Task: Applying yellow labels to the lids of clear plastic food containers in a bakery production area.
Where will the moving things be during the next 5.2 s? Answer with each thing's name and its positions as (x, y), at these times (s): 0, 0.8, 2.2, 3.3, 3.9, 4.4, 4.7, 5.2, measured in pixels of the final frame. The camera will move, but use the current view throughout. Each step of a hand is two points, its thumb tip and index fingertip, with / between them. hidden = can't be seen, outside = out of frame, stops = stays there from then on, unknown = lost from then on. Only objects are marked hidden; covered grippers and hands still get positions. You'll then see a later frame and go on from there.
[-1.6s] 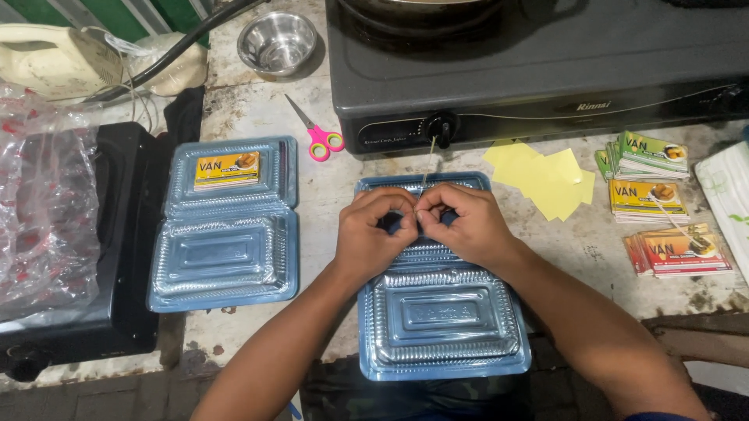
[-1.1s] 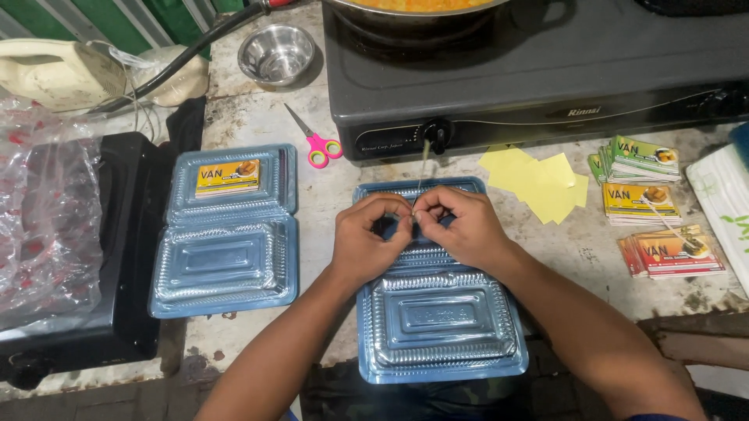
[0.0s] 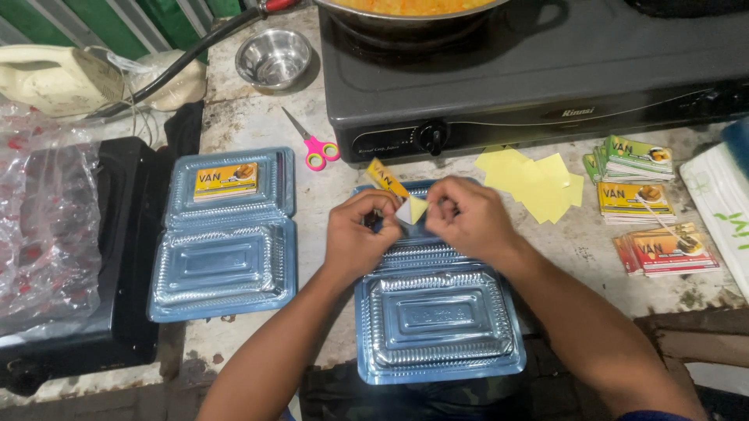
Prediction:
yellow VAN label: (389, 184) (396, 207) (425, 216) stops
pale yellow backing paper: (417, 208) (551, 185) stops
left hand: (393, 215)/(391, 221) (390, 218)/(387, 221) (393, 225)/(385, 190) (401, 226)/(397, 197) (404, 226)/(396, 210) (401, 222)/(391, 210) (403, 222)/(396, 208) (402, 219)/(401, 204)
right hand: (431, 206)/(434, 205) (428, 251)/(433, 201) (458, 225)/(456, 190) (453, 224)/(437, 198) (453, 220)/(451, 203) (466, 204)/(464, 194) (475, 193)/(476, 190) (577, 184)/(595, 176)

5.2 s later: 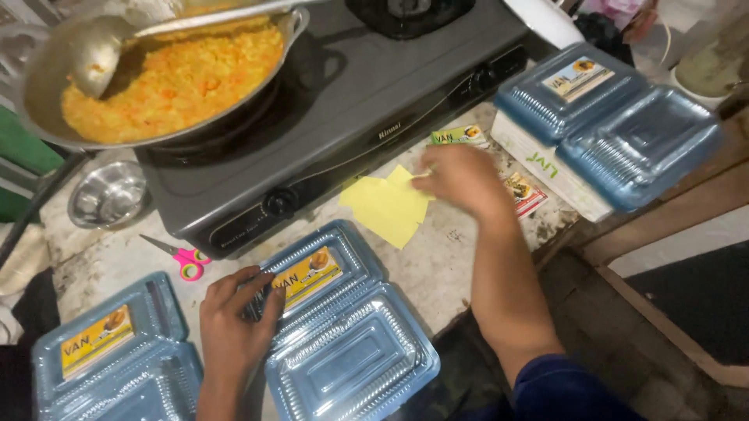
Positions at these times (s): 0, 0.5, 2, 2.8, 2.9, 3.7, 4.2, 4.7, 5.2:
yellow VAN label: hidden hidden (354, 228) (349, 240) (348, 240) (347, 243) (346, 244) (347, 245) (350, 238)
left hand: (279, 291)/(274, 277) (279, 289)/(272, 280) (274, 294)/(252, 269) (268, 296)/(246, 270) (267, 297)/(244, 270) (267, 298)/(243, 270) (266, 297)/(245, 271) (235, 291)/(230, 277) (218, 286)/(210, 288)
right hand: (409, 190)/(422, 176) (454, 189)/(468, 188) (350, 203)/(336, 194) (341, 215)/(327, 206) (341, 216)/(326, 208) (340, 218)/(326, 210) (339, 219)/(325, 212) (338, 218)/(325, 212) (343, 212)/(330, 205)

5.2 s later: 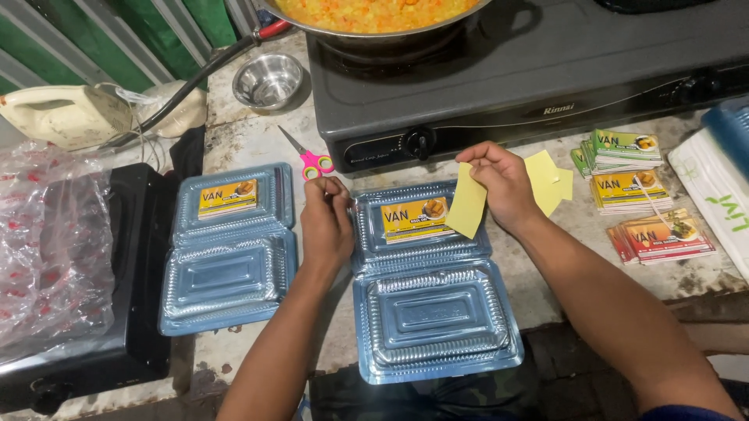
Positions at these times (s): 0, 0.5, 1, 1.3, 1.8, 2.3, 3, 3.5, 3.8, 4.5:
yellow VAN label: (415, 220) (424, 226) (428, 237) (433, 244) (303, 226) (215, 194) (229, 199) stops
clear plastic clamshell container: (429, 275) (431, 276) (433, 285) (438, 291) (313, 272) (227, 244) (237, 248) (228, 247) stops
yellow VAN label: (467, 201) (498, 203) (502, 228) (507, 234) (521, 249) (510, 238) (508, 239) (501, 215) (475, 218) (435, 200)
left hand: (338, 193)/(333, 192) (342, 188)/(336, 185) (356, 216)/(369, 255) (340, 252)/(359, 262) (154, 278)/(217, 268) (143, 175)/(137, 194) (253, 270)/(233, 233) (328, 291)/(299, 231) (459, 247)/(451, 209) (423, 220)/(431, 225)
right hand: (475, 172)/(464, 160) (492, 162)/(479, 154) (462, 207)/(449, 199) (457, 218)/(453, 212) (474, 225)/(466, 221) (467, 217)/(458, 210) (466, 215)/(456, 207) (490, 165)/(480, 163) (484, 163)/(475, 158) (446, 194)/(448, 166)

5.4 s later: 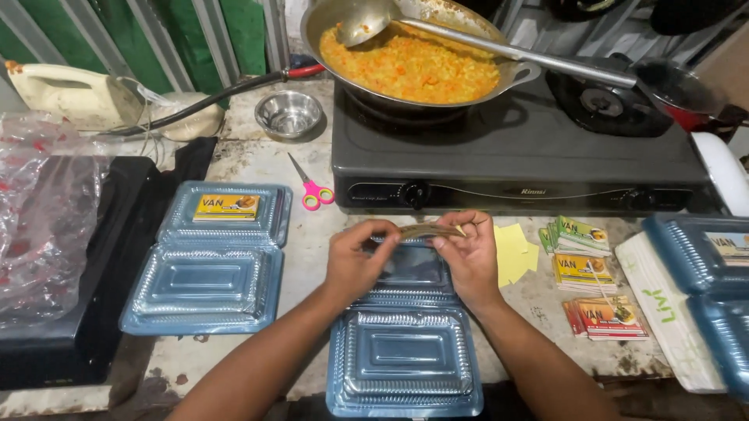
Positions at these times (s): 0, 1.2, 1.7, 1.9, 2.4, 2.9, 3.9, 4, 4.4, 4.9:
yellow VAN label: (428, 232) (409, 236) (405, 233) (404, 231) (405, 234) (415, 230) stops
left hand: (401, 237)/(402, 234) (417, 261)/(420, 258) (417, 262)/(418, 260) (416, 262)/(418, 260) (413, 260)/(417, 258) (418, 267)/(428, 255) (417, 264)/(423, 262) (416, 263)/(423, 260) (416, 261)/(421, 258) (414, 259)/(414, 259)
right hand: (437, 239)/(462, 219) (420, 258)/(422, 256) (420, 255)/(421, 253) (420, 257)/(421, 254) (420, 257)/(420, 255) (422, 255)/(425, 252) (425, 261)/(424, 261) (424, 260)/(424, 260) (420, 262)/(420, 259) (417, 258)/(418, 259)

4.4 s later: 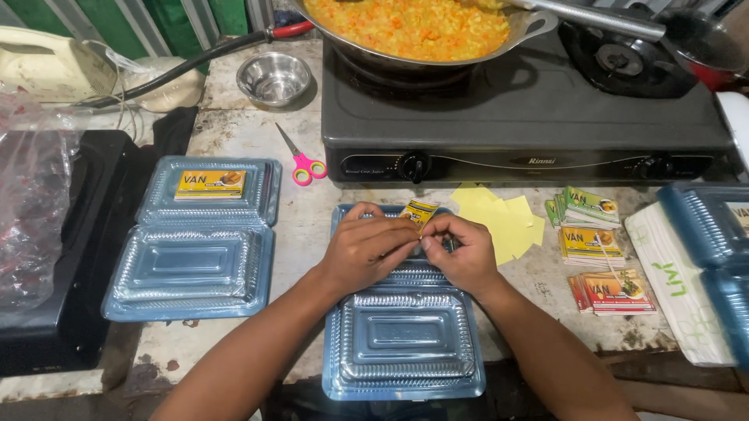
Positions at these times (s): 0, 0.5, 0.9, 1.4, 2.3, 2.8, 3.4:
yellow VAN label: (417, 214) (416, 211) (411, 213) (373, 174) (431, 229) (430, 211) (406, 233)
pale yellow backing paper: hidden hidden hidden (505, 199) (504, 222) stops
left hand: (416, 239)/(421, 236) (414, 236)/(414, 236) (407, 242)/(404, 246) (349, 196)/(352, 198) (400, 244)/(405, 232) (399, 222)/(395, 208) (374, 240)/(367, 211)
right hand: (420, 238)/(420, 236) (417, 234)/(418, 236) (415, 240)/(418, 243) (543, 195)/(542, 208) (446, 225)/(447, 205) (445, 220)/(452, 202) (429, 248)/(433, 215)

